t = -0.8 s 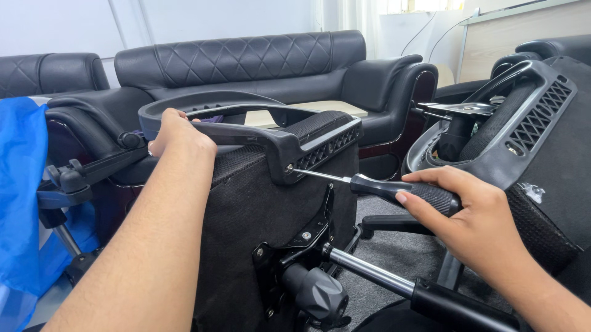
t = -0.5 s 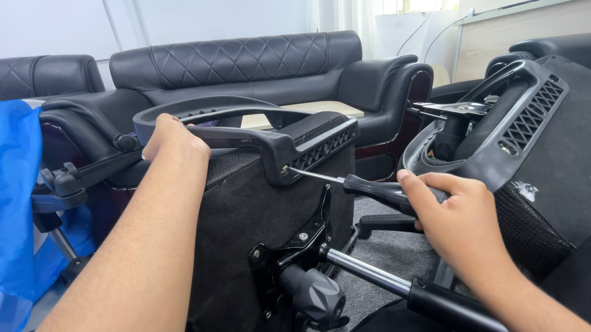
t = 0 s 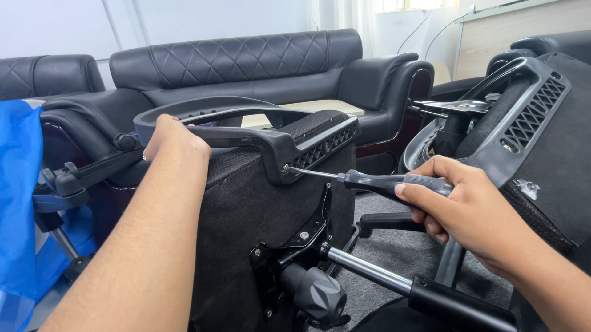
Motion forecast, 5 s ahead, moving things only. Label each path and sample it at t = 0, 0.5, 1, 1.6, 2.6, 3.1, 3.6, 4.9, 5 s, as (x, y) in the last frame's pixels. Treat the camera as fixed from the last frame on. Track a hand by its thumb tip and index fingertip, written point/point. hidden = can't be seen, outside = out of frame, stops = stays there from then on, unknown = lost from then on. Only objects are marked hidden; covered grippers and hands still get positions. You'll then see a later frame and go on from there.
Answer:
black-handled screwdriver: (371, 183) (372, 194) (373, 185) (381, 179) (370, 173) (378, 168) (365, 221) (361, 162) (357, 164)
right hand: (405, 191)/(410, 190) (414, 188)/(408, 205) (416, 183)/(412, 185) (428, 180)/(426, 189) (412, 170)/(413, 164) (415, 152)/(413, 161) (389, 244)/(390, 231) (336, 187)/(331, 161) (333, 189)/(326, 166)

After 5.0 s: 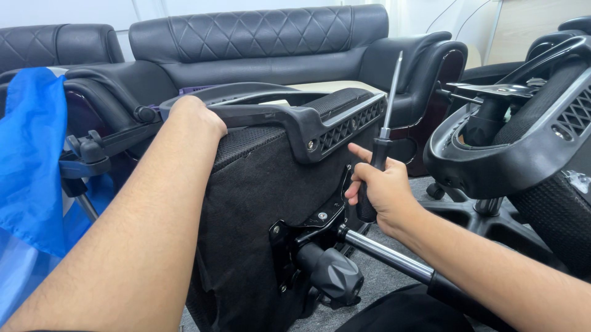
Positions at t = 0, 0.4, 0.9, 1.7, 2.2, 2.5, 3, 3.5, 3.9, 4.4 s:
black-handled screwdriver: (381, 148) (363, 139) (354, 196) (397, 146) (371, 200) (367, 189) (365, 191) (371, 182) (370, 187) (388, 160)
left hand: (210, 78)/(183, 96) (208, 77)/(179, 95) (358, 168)/(322, 173) (323, 113)/(298, 102) (311, 155)/(290, 108) (310, 156)/(289, 107) (310, 155)/(288, 108) (168, 70)/(164, 94) (180, 100)/(187, 104) (182, 82)/(191, 87)
right hand: (355, 172)/(348, 149) (342, 175)/(324, 167) (338, 267)/(302, 257) (363, 171)/(354, 177) (360, 208)/(354, 208) (365, 199)/(363, 201) (361, 213)/(358, 209) (370, 213)/(374, 191) (376, 216)/(385, 202) (407, 191)/(417, 172)

